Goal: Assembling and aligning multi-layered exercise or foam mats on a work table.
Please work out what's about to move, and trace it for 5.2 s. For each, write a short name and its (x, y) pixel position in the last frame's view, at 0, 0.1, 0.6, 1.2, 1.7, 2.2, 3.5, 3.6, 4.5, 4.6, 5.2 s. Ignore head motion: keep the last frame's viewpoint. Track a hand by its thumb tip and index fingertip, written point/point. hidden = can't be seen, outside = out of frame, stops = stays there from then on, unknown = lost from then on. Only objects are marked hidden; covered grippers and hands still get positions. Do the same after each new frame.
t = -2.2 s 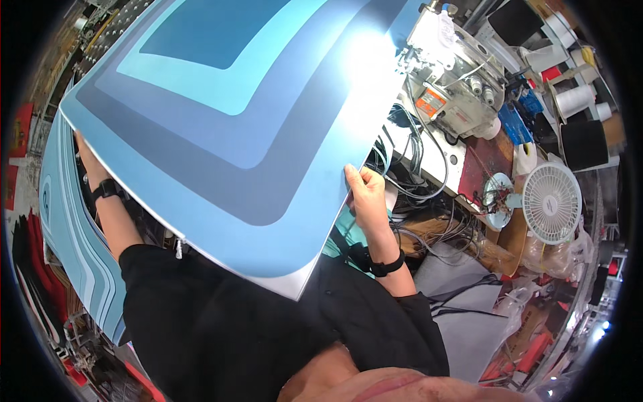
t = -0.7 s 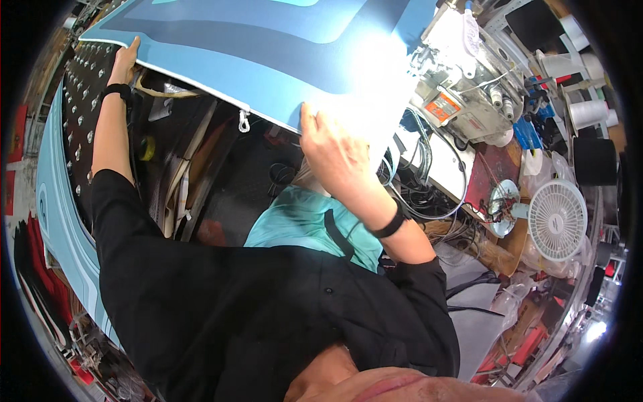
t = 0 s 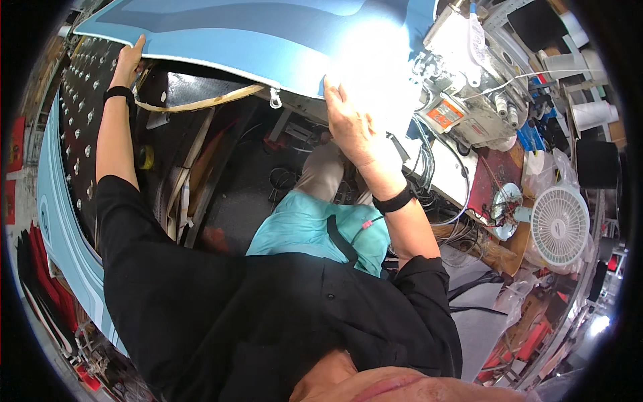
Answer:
blue BE HAPPY mat: (261, 28) (259, 30) (252, 29) (231, 38) (247, 36) (249, 48) (242, 72) (243, 73) (246, 65) (244, 65) (230, 4)
small dark thread snips: hidden hidden hidden hidden hidden (355, 187) (385, 124) (387, 123) hidden hidden hidden
left hand: (145, 34)/(143, 48) (145, 34)/(143, 49) (144, 42)/(141, 58) (131, 125)/(135, 136) (159, 188)/(174, 194) (198, 216)/(214, 219) (272, 194)/(300, 205) (274, 192)/(302, 206) (223, 203)/(252, 197) (231, 196)/(250, 191) (112, 127)/(141, 107)
right hand: (341, 101)/(330, 77) (342, 99)/(331, 77) (355, 86)/(343, 68) (387, 102)/(370, 80) (395, 113)/(396, 101) (367, 145)/(361, 158) (391, 109)/(381, 121) (394, 108)/(383, 118) (381, 106)/(382, 97) (382, 92)/(382, 87) (340, 65)/(369, 41)

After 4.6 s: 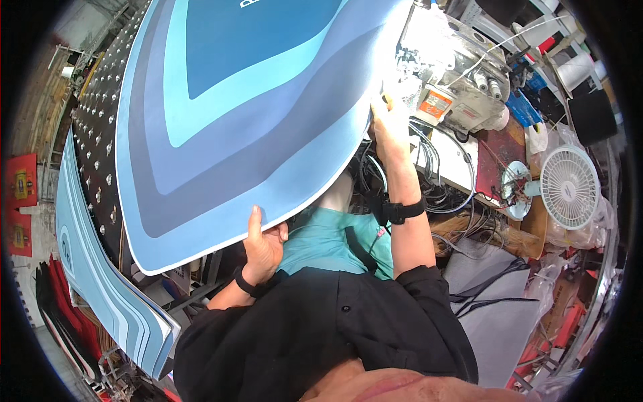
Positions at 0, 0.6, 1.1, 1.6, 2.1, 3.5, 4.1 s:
blue BE HAPPY mat: (246, 88) (227, 37) (259, 67) (231, 20) (190, 70) (183, 68) (189, 66)
small dark thread snips: hidden hidden (346, 146) (358, 112) hidden (364, 115) (350, 88)
left hand: (248, 206)/(265, 201) (137, 146)/(161, 129) (270, 32)/(272, 16) (119, 132)/(112, 146) (83, 159)/(85, 161) (342, 65)/(353, 68) (343, 68)/(351, 62)
right hand: (372, 95)/(372, 91) (329, 77)/(352, 51) (357, 135)/(356, 117) (370, 82)/(365, 97) (308, 94)/(317, 102) (370, 115)/(360, 113) (363, 73)/(344, 85)

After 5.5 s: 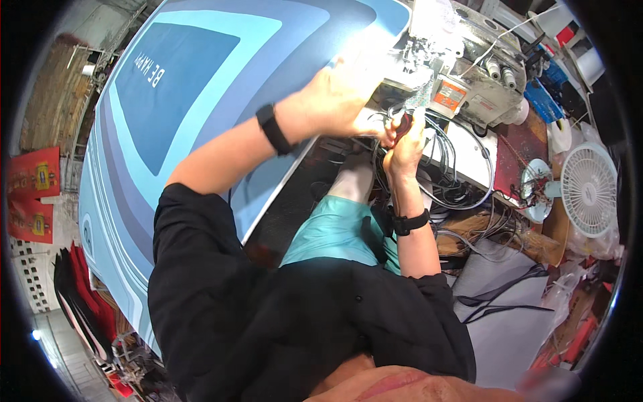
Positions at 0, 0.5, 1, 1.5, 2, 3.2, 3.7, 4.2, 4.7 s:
blue BE HAPPY mat: (191, 85) (162, 153) (174, 214) (186, 211) (193, 209) stops
small dark thread snips: (404, 124) (375, 134) (290, 180) (268, 187) (264, 170) (272, 186) (290, 173) (295, 161) (299, 150)
left hand: (368, 102)/(381, 75) (205, 219)/(212, 195) (263, 201)/(276, 191) (258, 202)/(273, 192) (270, 195)/(278, 184) (271, 195)/(277, 186) (273, 190)/(284, 192) (264, 195)/(283, 197) (280, 198)/(284, 196)
right hand: (421, 111)/(400, 123) (359, 134)/(352, 122) (291, 184)/(273, 176) (267, 194)/(264, 185) (263, 182)/(271, 171) (266, 180)/(289, 178) (279, 165)/(304, 170) (266, 176)/(291, 175) (293, 137)/(305, 156)

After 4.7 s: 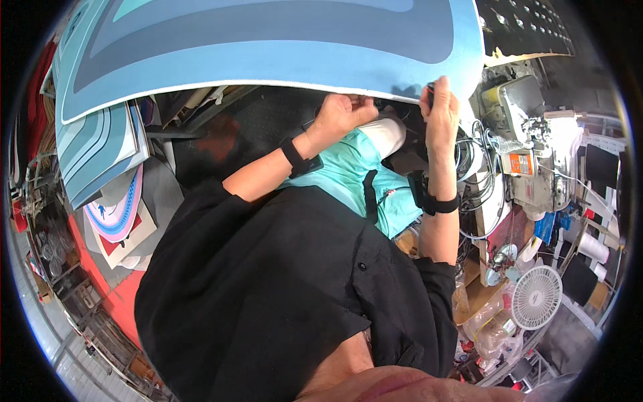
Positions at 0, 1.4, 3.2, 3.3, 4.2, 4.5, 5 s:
blue BE HAPPY mat: (266, 35) outside (167, 88) (166, 50) outside outside outside
small dark thread snips: (431, 88) (419, 113) (295, 77) (312, 60) hidden hidden (175, 43)
left hand: (374, 103)/(376, 104) (151, 82)/(159, 71) (210, 132)/(217, 114) (201, 134)/(195, 119) (58, 126)/(72, 114) (125, 97)/(134, 93) (143, 80)/(141, 79)
right hand: (444, 78)/(425, 95) (396, 108)/(394, 102) (285, 81)/(276, 55) (315, 63)/(283, 29) (185, 36)/(173, 17) (212, 30)/(190, 17) (173, 52)/(170, 44)

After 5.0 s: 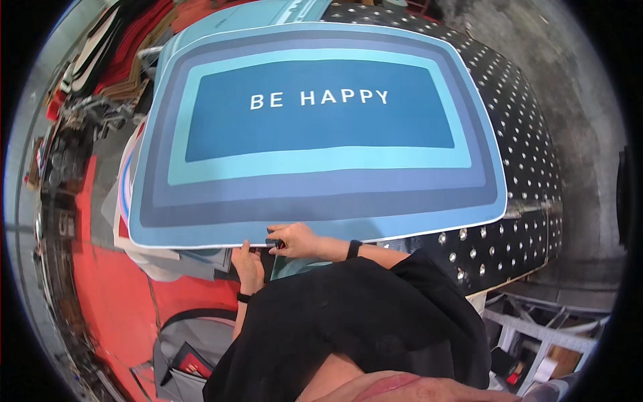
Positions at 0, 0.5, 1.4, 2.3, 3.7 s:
blue BE HAPPY mat: (320, 111) (313, 143) (283, 151) (272, 149) (280, 147)
small dark thread snips: (274, 242) (286, 208) (231, 234) (237, 237) (247, 238)
left hand: (246, 241)/(243, 234) (245, 240)/(251, 231) (229, 245)/(231, 243) (231, 245)/(233, 243) (235, 246)/(241, 243)
right hand: (273, 252)/(270, 237) (278, 218)/(283, 212) (229, 242)/(230, 238) (226, 229)/(244, 236) (236, 230)/(251, 236)

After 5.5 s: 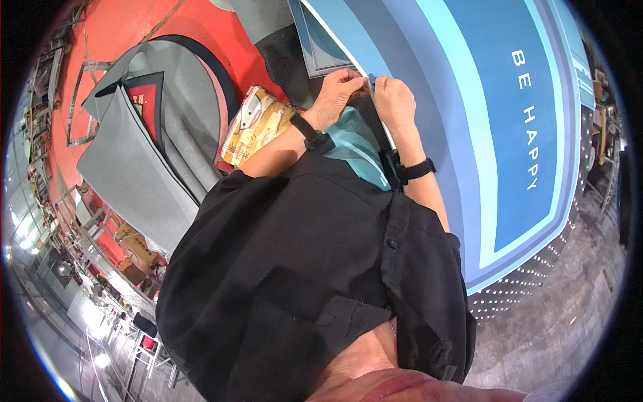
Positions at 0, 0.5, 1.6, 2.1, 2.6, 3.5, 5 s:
blue BE HAPPY mat: (507, 121) (507, 122) (522, 138) (540, 179) (553, 232) (551, 177) (459, 63)
small dark thread snips: (373, 80) (401, 114) hidden hidden hidden (422, 289) (412, 95)
left hand: (364, 80)/(364, 81) (356, 77)/(359, 80) (338, 35)/(347, 38) unknown
right hand: (383, 76)/(383, 89) (410, 103)/(401, 120) (460, 273)/(459, 278) (446, 292)/(444, 289) (388, 289)/(383, 291) (430, 278)/(421, 270) (394, 82)/(389, 83)

